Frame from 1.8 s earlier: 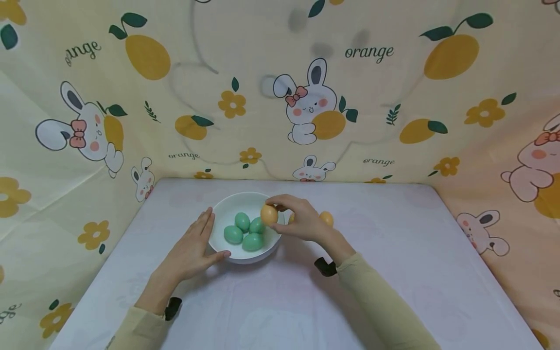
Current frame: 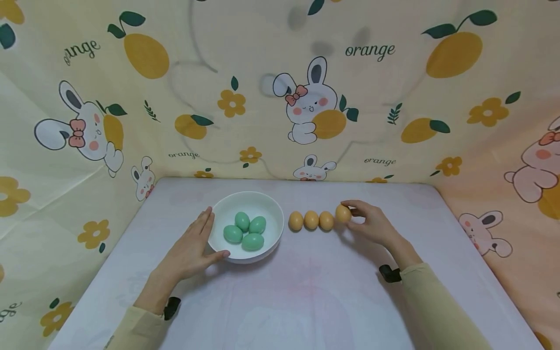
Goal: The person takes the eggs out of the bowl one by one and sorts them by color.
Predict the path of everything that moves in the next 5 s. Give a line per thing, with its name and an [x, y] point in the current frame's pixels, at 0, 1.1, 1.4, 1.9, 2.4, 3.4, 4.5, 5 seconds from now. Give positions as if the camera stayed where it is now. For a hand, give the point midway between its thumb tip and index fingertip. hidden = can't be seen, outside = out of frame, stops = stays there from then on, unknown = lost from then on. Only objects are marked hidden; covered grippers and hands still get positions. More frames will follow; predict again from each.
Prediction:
right hand: [349, 213] [346, 220] [346, 220] [345, 220] [345, 215] [295, 205] [258, 237] [255, 242]

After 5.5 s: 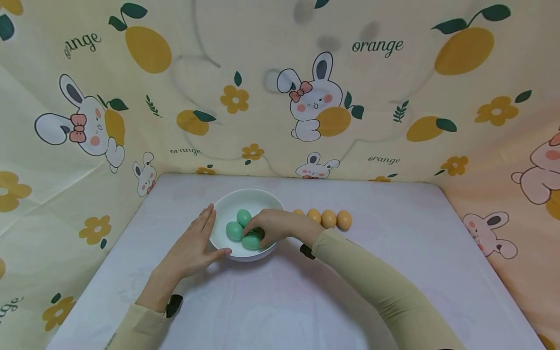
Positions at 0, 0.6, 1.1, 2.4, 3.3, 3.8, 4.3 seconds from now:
green egg: [252, 241] [253, 240] [255, 229] [296, 214] [299, 240] [298, 245] [298, 245]
right hand: [257, 241] [258, 240] [259, 230] [300, 215] [302, 240] [300, 245] [300, 246]

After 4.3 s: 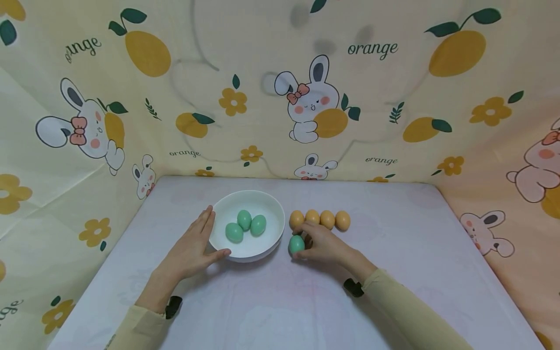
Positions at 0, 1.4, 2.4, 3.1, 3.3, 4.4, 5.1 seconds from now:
right hand: [299, 247] [289, 227] [244, 227] [238, 231] [237, 233] [241, 240] [239, 239]

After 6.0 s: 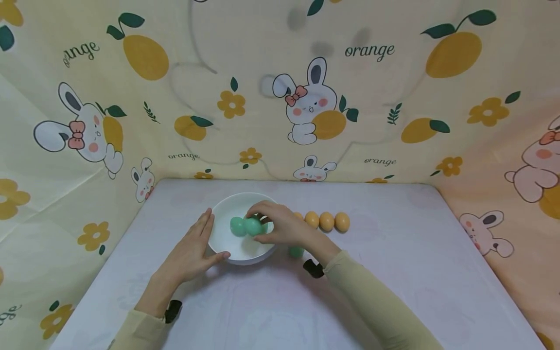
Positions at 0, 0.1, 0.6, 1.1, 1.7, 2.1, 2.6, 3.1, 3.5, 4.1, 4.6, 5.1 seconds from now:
green egg: [252, 227] [256, 224] [278, 215] [299, 217] [313, 234] [315, 244] stops
right hand: [256, 228] [259, 226] [282, 217] [303, 220] [317, 236] [318, 244] [315, 249] [314, 248] [316, 247] [316, 236] [298, 222] [269, 220]

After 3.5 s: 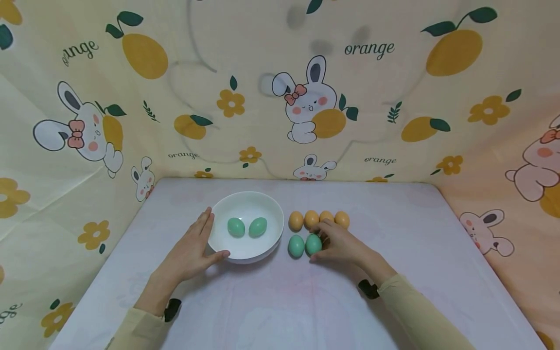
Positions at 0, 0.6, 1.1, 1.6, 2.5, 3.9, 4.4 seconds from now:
right hand: [315, 246] [316, 235] [297, 221] [269, 219] [244, 224] [240, 231] [239, 232]

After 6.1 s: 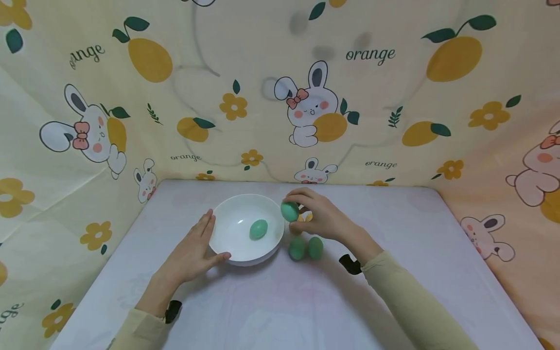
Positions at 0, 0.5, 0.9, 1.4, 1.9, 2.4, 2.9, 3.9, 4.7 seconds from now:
green egg: [290, 211] [314, 219] [329, 229] [334, 247] [331, 248] stops
right hand: [293, 214] [319, 221] [332, 231] [337, 248] [334, 249] [332, 250] [333, 251] [327, 239] [293, 222]

